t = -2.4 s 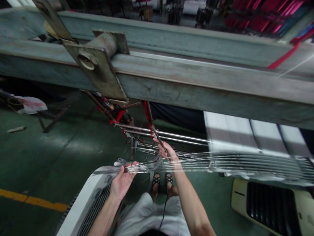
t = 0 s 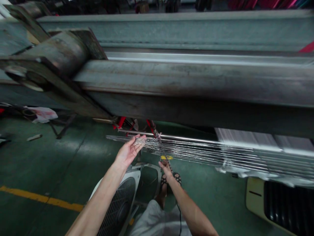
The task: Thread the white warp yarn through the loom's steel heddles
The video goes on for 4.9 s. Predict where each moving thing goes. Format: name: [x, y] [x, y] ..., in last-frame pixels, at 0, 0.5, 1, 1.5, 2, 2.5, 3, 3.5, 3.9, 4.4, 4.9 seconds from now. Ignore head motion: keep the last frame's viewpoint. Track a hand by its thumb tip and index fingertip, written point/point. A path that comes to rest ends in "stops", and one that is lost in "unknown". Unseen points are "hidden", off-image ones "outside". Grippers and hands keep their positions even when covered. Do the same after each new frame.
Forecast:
bundle of long steel heddle rods: [211, 155] [204, 154] [203, 155] [205, 157] [205, 156] [205, 156] [206, 158] [207, 159] [206, 158] [207, 158] [205, 156]
left hand: [135, 138]/[139, 135] [136, 139]/[140, 136] [136, 141]/[140, 138] [136, 142]/[140, 138] [135, 141]/[139, 137] [136, 141]/[140, 137] [136, 143]/[140, 139] [136, 144]/[140, 142] [137, 144]/[140, 140] [150, 146]/[155, 144] [151, 144]/[152, 138]
right hand: [163, 160]/[162, 160] [168, 149]/[167, 149] [168, 152]/[166, 151] [168, 152]/[166, 152] [167, 152]/[165, 152] [166, 152]/[165, 152] [166, 156]/[164, 156] [165, 158]/[164, 159] [176, 162]/[169, 162] [164, 179]/[163, 168] [171, 141]/[172, 144]

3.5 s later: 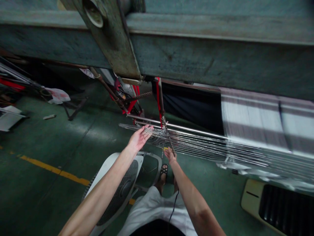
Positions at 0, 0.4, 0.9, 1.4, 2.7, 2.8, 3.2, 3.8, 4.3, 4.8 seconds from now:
bundle of long steel heddle rods: [213, 148] [212, 147] [213, 146] [212, 144] [215, 146] [216, 147] [215, 147] [216, 147] [218, 148] [219, 150]
left hand: [145, 128]/[149, 126] [146, 127]/[149, 124] [159, 130]/[163, 130] [159, 128]/[161, 124] [158, 130]/[159, 128] [158, 130]/[159, 130] [158, 131]/[157, 129] stops
right hand: [169, 148]/[167, 148] [181, 149]/[174, 149] [169, 161]/[168, 152] [179, 128]/[179, 132] [166, 156]/[171, 155] [166, 155]/[168, 154] [182, 136]/[179, 135] [182, 133]/[180, 136] [183, 132]/[180, 136] unknown

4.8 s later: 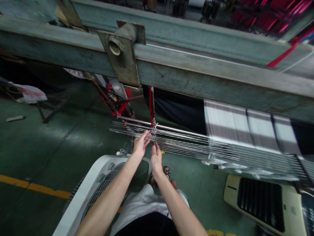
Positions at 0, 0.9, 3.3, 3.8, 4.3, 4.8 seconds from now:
bundle of long steel heddle rods: [201, 146] [191, 143] [194, 142] [189, 144] [184, 144] [175, 140]
left hand: [148, 131]/[148, 132] [146, 133]/[149, 133] [152, 139]/[153, 134] [157, 142]/[156, 136] [150, 140]/[153, 137] [143, 145]/[145, 144]

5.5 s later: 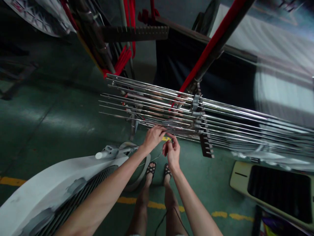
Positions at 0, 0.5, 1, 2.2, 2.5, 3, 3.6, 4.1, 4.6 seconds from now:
bundle of long steel heddle rods: [213, 127] [209, 123] [212, 125] [207, 122] [205, 121] [205, 119] [204, 119] [199, 115] [202, 117]
left hand: [165, 131]/[166, 130] [163, 128]/[165, 128] [173, 142]/[177, 132] [161, 128]/[166, 124] [168, 133]/[169, 129] [167, 129]/[172, 123] [172, 128]/[175, 125] [166, 120]/[169, 123] [172, 128]/[175, 127]
right hand: [169, 139]/[167, 135] [171, 146]/[168, 143] [177, 147]/[176, 142] [179, 143]/[180, 137] [179, 143]/[180, 137] [177, 138]/[177, 137] [172, 137]/[173, 143] [175, 139]/[173, 138] [175, 147]/[177, 138]

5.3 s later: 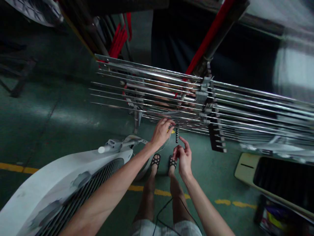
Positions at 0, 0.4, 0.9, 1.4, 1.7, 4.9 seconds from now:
bundle of long steel heddle rods: [218, 110] [219, 110] [221, 112] [240, 112] [240, 112] [210, 107]
left hand: [174, 127]/[176, 124] [178, 129]/[180, 127] [174, 127]/[175, 126] [161, 123]/[162, 122] [155, 122]/[157, 121] [146, 112]/[149, 111]
right hand: [179, 146]/[180, 138] [180, 144]/[181, 137] [176, 134]/[179, 127] [183, 122]/[181, 116] [191, 120]/[190, 118] [179, 109]/[183, 108]

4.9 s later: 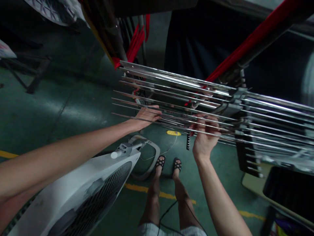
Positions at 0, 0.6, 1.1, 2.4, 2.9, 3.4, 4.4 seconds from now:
bundle of long steel heddle rods: [235, 118] [244, 124] [245, 124] [238, 123] [230, 119] [234, 120] [233, 124]
left hand: [159, 116]/[162, 116] [163, 117]/[164, 117] [164, 117]/[163, 113] [177, 121]/[176, 124] unknown
right hand: [200, 118]/[204, 117] [200, 118]/[201, 117] [201, 117]/[203, 117] [188, 132]/[186, 120] [174, 130]/[171, 119] [176, 130]/[175, 119] [194, 146]/[195, 139]

